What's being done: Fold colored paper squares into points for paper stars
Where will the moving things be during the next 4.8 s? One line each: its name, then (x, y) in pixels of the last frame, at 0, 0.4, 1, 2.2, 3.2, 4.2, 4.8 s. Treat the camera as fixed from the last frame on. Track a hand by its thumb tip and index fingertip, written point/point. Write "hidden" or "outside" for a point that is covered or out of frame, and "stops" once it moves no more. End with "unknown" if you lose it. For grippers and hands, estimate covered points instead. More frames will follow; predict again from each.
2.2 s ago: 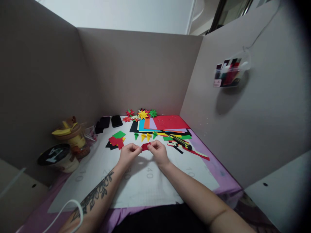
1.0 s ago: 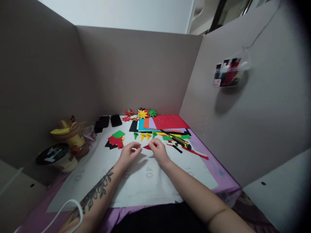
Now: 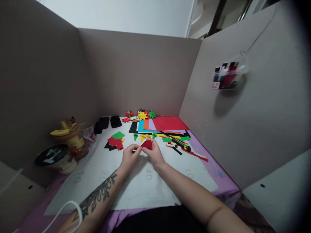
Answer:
small red paper square: (147, 145) (144, 142) (143, 145) (141, 154) (142, 155) stops
left hand: (141, 147)/(142, 150) (138, 146)/(138, 149) (138, 147)/(139, 148) (138, 155)/(139, 153) (137, 164)/(140, 168) (141, 163)/(143, 164) (139, 167)/(141, 168)
right hand: (143, 148)/(148, 140) (150, 143)/(155, 139) (151, 143)/(146, 145) (144, 157)/(143, 159) (146, 152)/(146, 155) (146, 152)/(147, 154) (152, 149)/(150, 148)

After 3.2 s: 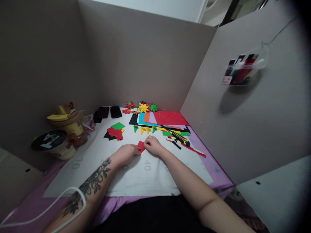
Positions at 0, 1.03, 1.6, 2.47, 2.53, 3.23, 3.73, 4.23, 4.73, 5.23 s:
left hand: (136, 154)/(139, 159) (140, 154)/(142, 155) (138, 158)/(140, 159) (133, 146)/(137, 143) (132, 145)/(137, 142) (139, 148)/(140, 150) (141, 146)/(140, 148) (141, 146)/(140, 148) (141, 146)/(140, 148) (140, 145)/(139, 142)
right hand: (145, 144)/(145, 147) (145, 144)/(146, 146) (151, 142)/(150, 140) (149, 152)/(142, 153) (150, 152)/(142, 154) (147, 154)/(141, 154) stops

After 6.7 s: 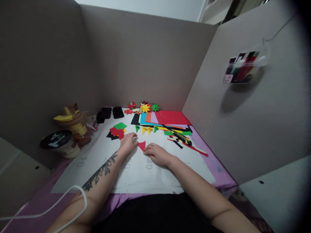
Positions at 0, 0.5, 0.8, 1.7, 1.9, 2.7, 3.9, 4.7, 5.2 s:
left hand: (137, 142)/(137, 137) (139, 141)/(140, 141) (141, 146)/(140, 147) (145, 143)/(139, 137) (144, 141)/(137, 137) (142, 144)/(143, 147) (148, 147)/(146, 142) (148, 146)/(143, 144) (147, 144)/(143, 139)
right hand: (150, 155)/(142, 155) (150, 154)/(144, 156) (151, 149)/(146, 150) (150, 144)/(150, 147) (153, 142)/(153, 145) (150, 146)/(148, 143) (149, 145)/(151, 142) (152, 144)/(154, 137) (152, 144)/(148, 142)

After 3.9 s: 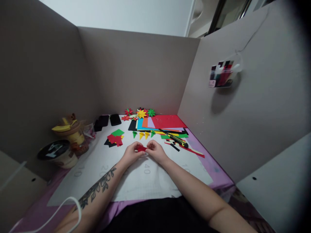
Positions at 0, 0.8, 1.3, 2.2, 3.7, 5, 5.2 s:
left hand: (145, 152)/(143, 148) (145, 151)/(141, 149) (144, 149)/(140, 144) (145, 151)/(143, 149) (144, 148)/(143, 146) (145, 147)/(142, 147) (141, 144)/(139, 144)
right hand: (146, 150)/(148, 147) (149, 149)/(151, 142) (149, 149)/(145, 147) (147, 148)/(148, 148) (149, 147)/(152, 143) (149, 145)/(154, 142) (152, 144)/(155, 142)

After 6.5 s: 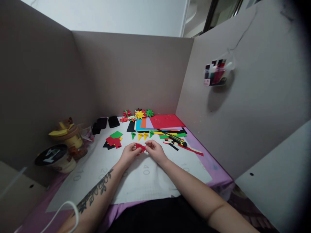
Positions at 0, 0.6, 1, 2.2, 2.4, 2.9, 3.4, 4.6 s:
small red paper square: (140, 148) (143, 148) (143, 150) (143, 147) (143, 146) (142, 154) (140, 151) (144, 145)
left hand: (143, 148)/(142, 148) (142, 149)/(142, 148) (143, 151)/(143, 151) (144, 149)/(142, 147) (143, 147)/(140, 141) (144, 152)/(141, 147) (141, 148)/(137, 145) (140, 150)/(142, 146)

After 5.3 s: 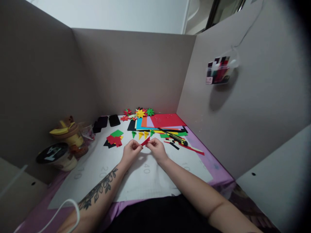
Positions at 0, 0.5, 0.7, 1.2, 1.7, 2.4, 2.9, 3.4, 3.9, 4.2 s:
small red paper square: (145, 142) (143, 150) (145, 152) (135, 141) (143, 146) (146, 146) (144, 145) (143, 148) stops
left hand: (142, 146)/(139, 147) (144, 148)/(141, 143) (144, 150)/(142, 144) (135, 141)/(132, 138) (140, 145)/(140, 144) (141, 145)/(142, 148) (141, 145)/(142, 144) (142, 147)/(144, 147) (144, 148)/(144, 149) (144, 149)/(145, 150)
right hand: (147, 144)/(149, 144) (146, 148)/(149, 145) (147, 147)/(150, 144) (146, 148)/(148, 145) (148, 147)/(145, 141) (150, 138)/(146, 143) (146, 143)/(145, 144) (146, 147)/(144, 147) (146, 147)/(145, 149) (146, 148)/(146, 150)

